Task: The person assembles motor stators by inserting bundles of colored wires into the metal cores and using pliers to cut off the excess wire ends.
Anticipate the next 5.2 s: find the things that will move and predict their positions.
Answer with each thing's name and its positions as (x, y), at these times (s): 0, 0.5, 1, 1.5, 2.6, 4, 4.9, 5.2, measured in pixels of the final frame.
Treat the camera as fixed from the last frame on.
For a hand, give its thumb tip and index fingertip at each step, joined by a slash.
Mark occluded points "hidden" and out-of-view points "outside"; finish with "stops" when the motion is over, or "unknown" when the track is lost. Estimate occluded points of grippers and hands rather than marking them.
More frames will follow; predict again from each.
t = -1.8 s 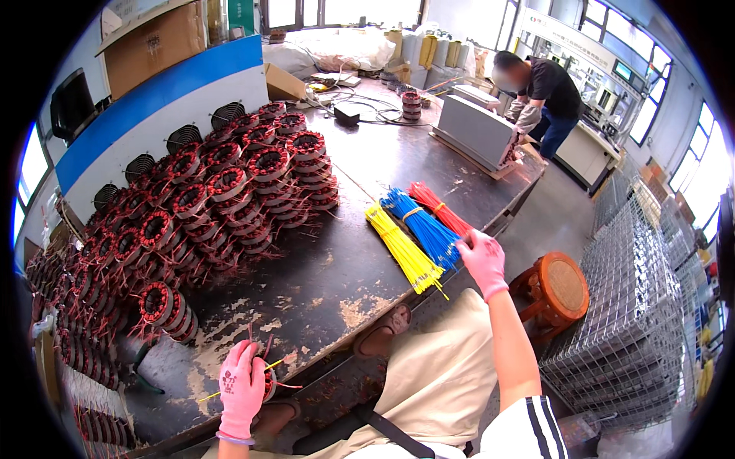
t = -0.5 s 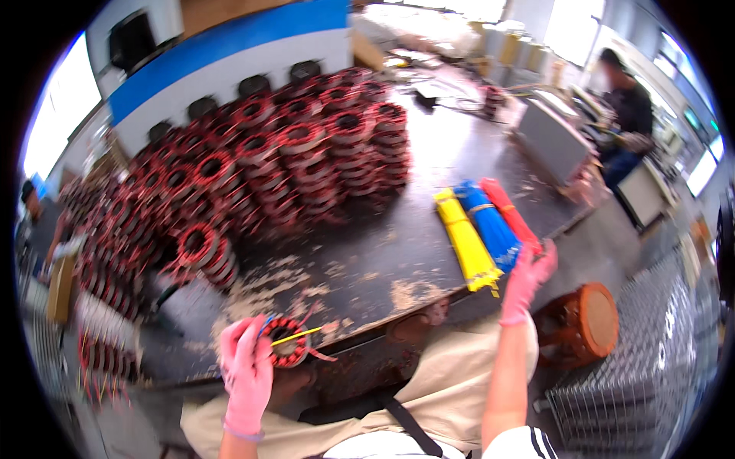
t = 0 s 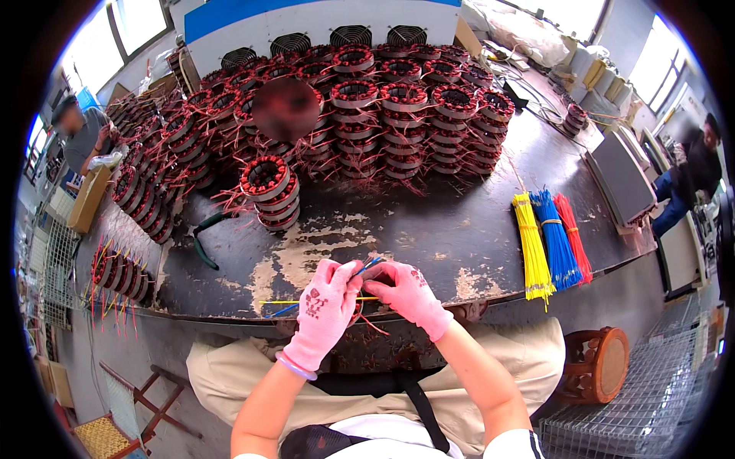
red-wound motor stator: (348, 308) (354, 309) (359, 308) (362, 309) (369, 309) (367, 310) (361, 308) (360, 308)
single blue wire: (327, 287) (313, 298) (317, 299) (317, 297) (320, 296) (320, 297) (321, 294) (315, 293)
left hand: (352, 282)/(355, 265) (361, 296)/(359, 287) (369, 300)/(366, 288) (372, 300)/(371, 290) (373, 302)/(373, 293) (374, 305)/(373, 295) (364, 301)/(364, 295) (367, 301)/(366, 293)
right hand: (366, 288)/(365, 283) (385, 293)/(382, 284) (381, 288)/(379, 280) (388, 302)/(381, 279) (390, 302)/(391, 282) (397, 304)/(394, 295) (436, 321)/(446, 316) (390, 299)/(378, 281)

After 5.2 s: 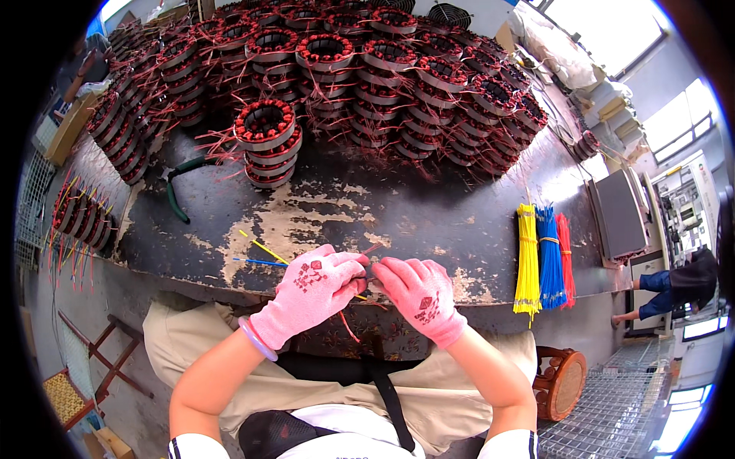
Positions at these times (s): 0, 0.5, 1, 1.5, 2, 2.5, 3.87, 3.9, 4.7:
red-wound motor stator: (349, 293) (349, 293) (347, 298) (338, 294) (326, 288) (316, 284) (332, 287) (333, 287) (342, 292)
single blue wire: (301, 267) (303, 269) (301, 270) (298, 267) (320, 275) (310, 272) (296, 274) (296, 272) (303, 273)
left hand: (358, 287)/(358, 277) (359, 287)/(360, 278) (359, 290)/(361, 282) (350, 280)/(354, 268) (331, 259)/(344, 237) (320, 255)/(329, 234) (336, 257)/(341, 241) (338, 255)/(341, 240) (356, 280)/(357, 268)
right hand: (382, 288)/(375, 266) (385, 292)/(386, 281) (384, 290)/(385, 280) (382, 293)/(362, 276) (432, 283)/(432, 262) (565, 294)/(569, 293) (355, 260)/(351, 259) (354, 261)/(350, 257) (377, 274)/(373, 265)

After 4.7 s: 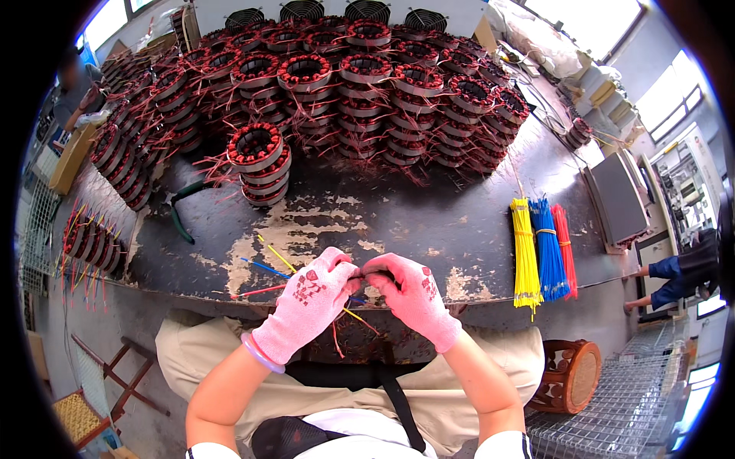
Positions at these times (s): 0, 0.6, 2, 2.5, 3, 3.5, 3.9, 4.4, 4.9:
left hand: (352, 286)/(352, 275) (360, 292)/(359, 282) (358, 293)/(362, 286) (362, 295)/(363, 286) (362, 297)/(364, 288) (354, 295)/(358, 289) stops
right hand: (372, 279)/(367, 270) (377, 280)/(376, 264) (376, 299)/(370, 295) (376, 287)/(382, 289) (385, 300)/(381, 296) (419, 277)/(420, 284) (374, 296)/(371, 273) (384, 298)/(379, 284) (376, 300)/(370, 283)

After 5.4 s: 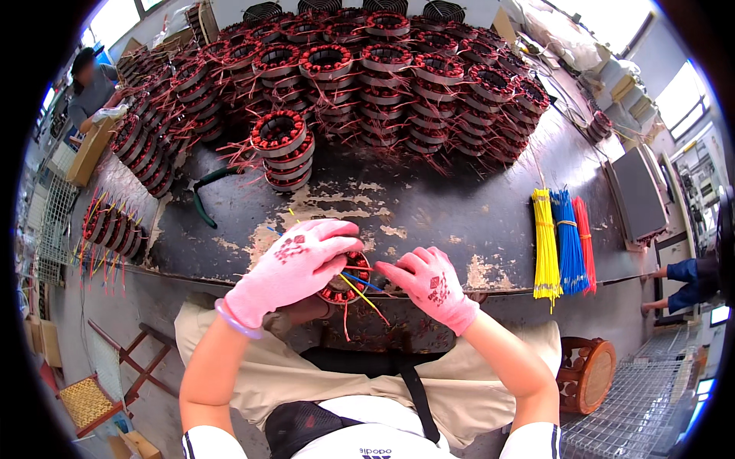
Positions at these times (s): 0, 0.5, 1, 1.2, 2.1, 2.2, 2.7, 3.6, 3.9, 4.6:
red-wound motor stator: (342, 279) (352, 278) (378, 259) (386, 256) (338, 255) (336, 253) (339, 253) (334, 248) stops
green-handled cutting pliers: (203, 192) (203, 192) (203, 193) (212, 189) (418, 284) (413, 284) (414, 279) (409, 269) stops
single blue wire: (324, 265) (339, 265) (376, 261) (368, 258) (331, 244) (330, 246) (332, 246) (324, 243) stops
single red wire: (319, 264) hidden hidden hidden (333, 244) (333, 244) (336, 245) (324, 240) stops
left hand: (346, 273)/(359, 247) (362, 302)/(358, 246) (382, 273)/(370, 232) (382, 268)/(379, 236) (340, 287)/(350, 227) (337, 288)/(348, 228) (337, 290)/(350, 229) (335, 280)/(333, 218) stops
right hand: (400, 281)/(378, 265) (339, 253)/(334, 225) (210, 217)/(231, 168) (209, 207)/(230, 178) (424, 291)/(405, 297) (421, 290)/(401, 299) (419, 279)/(405, 295) (419, 269)/(407, 291) (419, 268)/(410, 285) (419, 266)/(408, 278)

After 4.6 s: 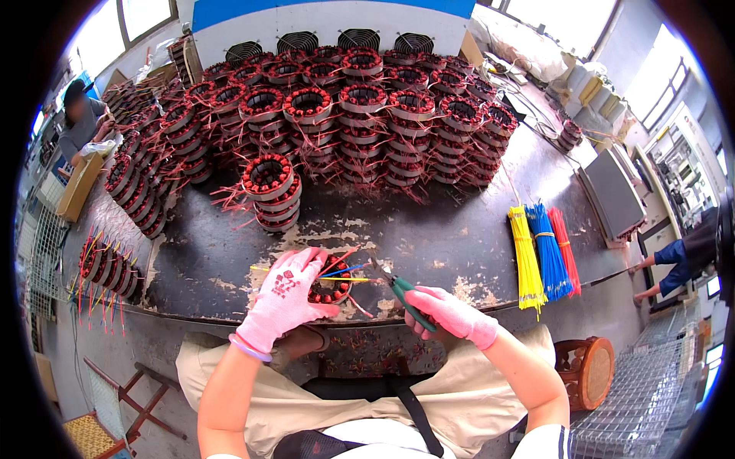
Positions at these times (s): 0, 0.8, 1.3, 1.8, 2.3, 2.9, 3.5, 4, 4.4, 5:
red-wound motor stator: (327, 281) (326, 277) (316, 276) (318, 276) (300, 282) (174, 284) (166, 290) (67, 251) (92, 245) (88, 243)
green-handled cutting pliers: (401, 290) (397, 287) (393, 297) (386, 289) (393, 272) (220, 241) (219, 250) stops
single blue wire: (318, 278) (317, 275) (311, 269) (313, 268) (294, 276) (166, 282) (109, 271) (64, 259) (88, 247) (84, 244)
single red wire: (318, 275) (316, 275) (311, 299) (312, 300) (290, 306) (168, 298) (107, 278) (60, 256) (85, 254) hidden
left hand: (335, 309)/(322, 253) (339, 303)/(318, 246) (342, 291)/(295, 254) (343, 293)/(296, 253) (320, 302)/(281, 257) (190, 292)/(158, 268) (185, 303)/(157, 270) (84, 270)/(60, 237) (100, 255)/(85, 229) (92, 244)/(78, 227)
right hand: (410, 292)/(401, 304) (404, 289)/(395, 301) (404, 294)/(390, 317) (394, 286)/(382, 303) (408, 288)/(406, 280) (232, 266)/(239, 235) (364, 247)/(357, 216) (357, 307)/(342, 279) (361, 303)/(347, 276) (358, 299)/(345, 274)

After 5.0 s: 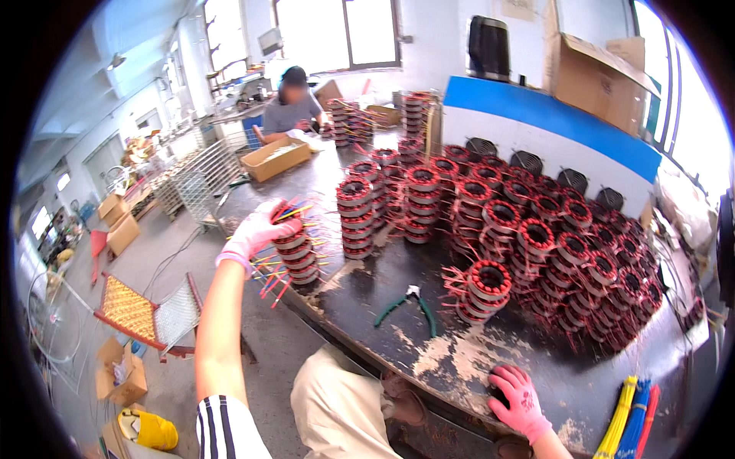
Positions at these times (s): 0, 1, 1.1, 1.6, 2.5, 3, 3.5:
red-wound motor stator: (489, 280) (512, 391) (503, 390) (512, 401) (497, 409) stops
single yellow wire: hidden hidden hidden (609, 450) (482, 391) stops
left hand: (293, 225)/(281, 200) (503, 407)/(515, 386) (500, 405)/(510, 387) (482, 419)/(504, 408) (504, 399)/(516, 390) (508, 399)/(521, 391) (515, 398)/(524, 389)
right hand: (491, 401)/(493, 379) (498, 419)/(510, 403) (549, 430)/(559, 422) outside (501, 434)/(507, 429) (513, 399)/(506, 406) (522, 409)/(519, 406)

